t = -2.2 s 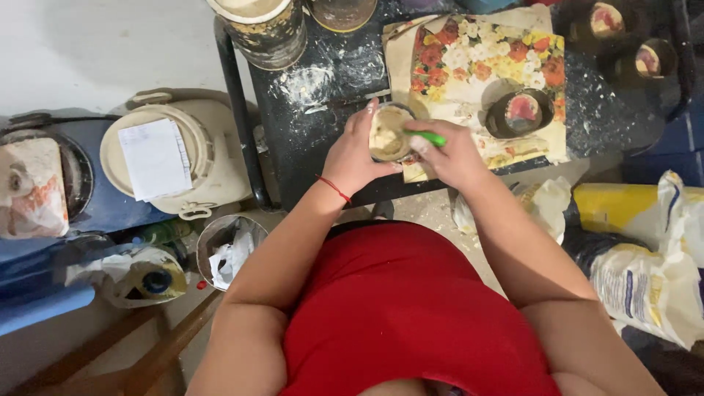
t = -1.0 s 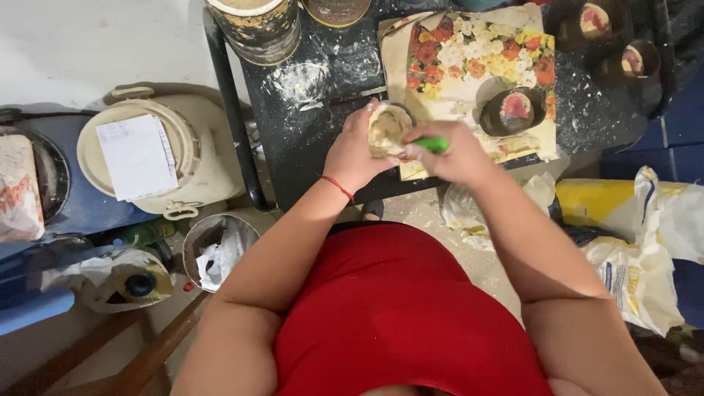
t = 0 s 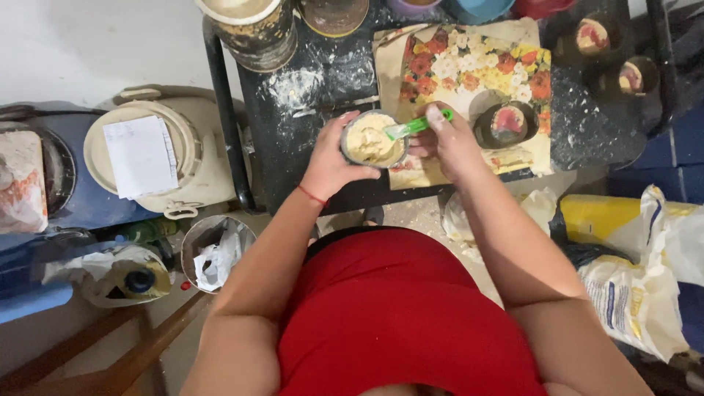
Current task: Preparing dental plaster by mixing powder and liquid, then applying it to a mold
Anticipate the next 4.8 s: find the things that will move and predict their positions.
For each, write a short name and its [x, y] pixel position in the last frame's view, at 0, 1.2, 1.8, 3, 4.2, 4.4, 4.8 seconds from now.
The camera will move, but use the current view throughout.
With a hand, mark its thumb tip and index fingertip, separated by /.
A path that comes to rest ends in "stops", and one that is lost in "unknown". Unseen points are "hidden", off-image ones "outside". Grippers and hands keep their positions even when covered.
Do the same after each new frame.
small plaster mixing cup: [373, 141] [407, 130] [386, 133] [465, 133] [471, 127] [473, 125] [477, 127]
green plastic spatula: [414, 125] [431, 96] [412, 144] [500, 115] [516, 107] stops
left hand: [376, 180]/[355, 115] [386, 123]/[404, 92] [359, 111]/[375, 91] [436, 113]/[448, 102] [450, 100]/[462, 99] [457, 94]/[467, 97] [460, 93]/[470, 95]
right hand: [431, 107]/[417, 114] [474, 90]/[453, 82] [435, 150]/[448, 158] [519, 116]/[537, 125] [526, 109]/[547, 119] [513, 131]/[532, 135] [537, 114]/[552, 118]

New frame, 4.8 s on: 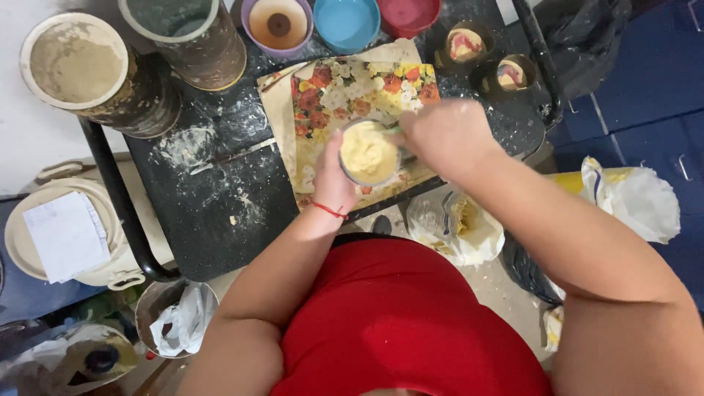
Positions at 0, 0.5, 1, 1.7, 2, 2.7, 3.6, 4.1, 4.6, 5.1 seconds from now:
small plaster mixing cup: [368, 153] [370, 152] [361, 149] [381, 153] [363, 152] [397, 168] [377, 151] [372, 152] [383, 153] [385, 152]
green plastic spatula: [393, 132] [401, 144] [410, 157] [415, 165] [430, 173] [395, 140] [400, 170] [401, 176] [412, 144] [427, 146]
left hand: [339, 125]/[357, 123] [342, 130]/[356, 129] [327, 125]/[348, 121] [356, 130]/[373, 126] [330, 129]/[348, 126] [375, 163]/[389, 129] [344, 131]/[362, 123] [342, 137]/[357, 127] [351, 131]/[371, 124] [359, 133]/[371, 125]
right hand: [410, 134]/[424, 135] [403, 147]/[411, 163] [421, 164]/[428, 155] [437, 171]/[430, 166] [456, 179]/[449, 184] [417, 136]/[418, 134] [416, 168]/[421, 179] [429, 166]/[433, 186] [436, 141]/[444, 152] [427, 147]/[432, 162]

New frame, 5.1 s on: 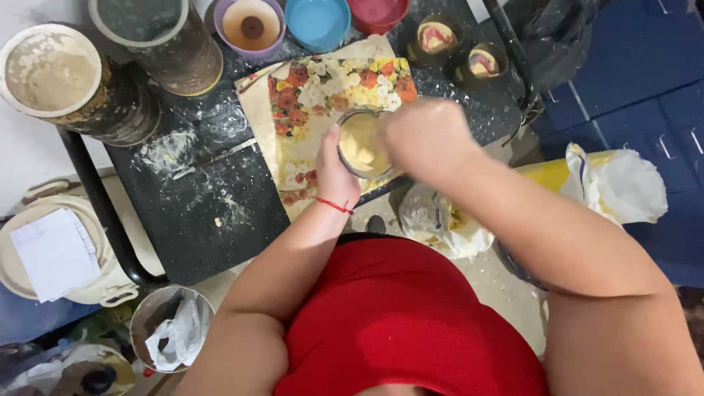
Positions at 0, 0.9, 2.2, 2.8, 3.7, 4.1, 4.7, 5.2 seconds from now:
small plaster mixing cup: [364, 143] [363, 135] [370, 142] [341, 142] [347, 128] [319, 146] [370, 138] [357, 127]
green plastic spatula: [402, 133] [425, 137] [357, 115] [353, 130] [379, 150] [401, 126] [379, 116] [378, 156]
left hand: [336, 126]/[348, 119] [329, 119]/[349, 113] [345, 150]/[346, 109] [318, 123]/[321, 103] [314, 129]/[317, 112] [282, 149]/[296, 133] [341, 127]/[340, 107] [321, 132]/[322, 108]
right hand: [402, 133]/[408, 148] [454, 141]/[440, 133] [371, 101]/[379, 101] [367, 127]/[371, 125] [400, 153]/[394, 158] [420, 135]/[412, 125] [400, 117]/[390, 109] [401, 159]/[391, 158]

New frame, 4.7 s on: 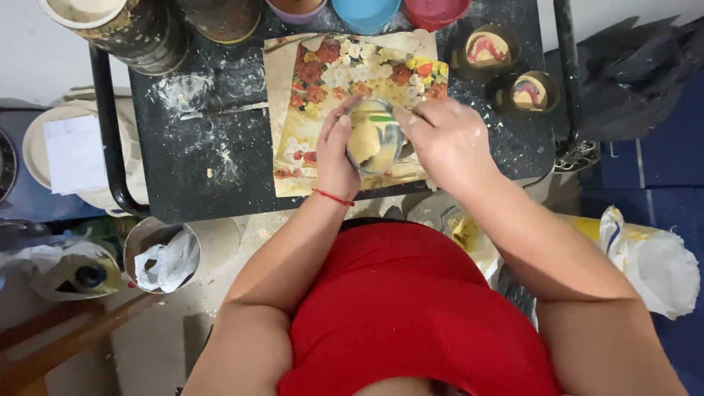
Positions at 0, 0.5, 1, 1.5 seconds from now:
small plaster mixing cup: [372, 136] [362, 122] [335, 122] [361, 137]
green plastic spatula: [385, 118] [375, 158] [412, 134] [419, 138]
left hand: [344, 117]/[352, 96] [322, 116]/[334, 92] [283, 117]/[314, 103] [342, 102]/[354, 98]
right hand: [406, 125]/[398, 114] [396, 168]/[388, 164] [426, 149]/[427, 137] [435, 151]/[433, 136]

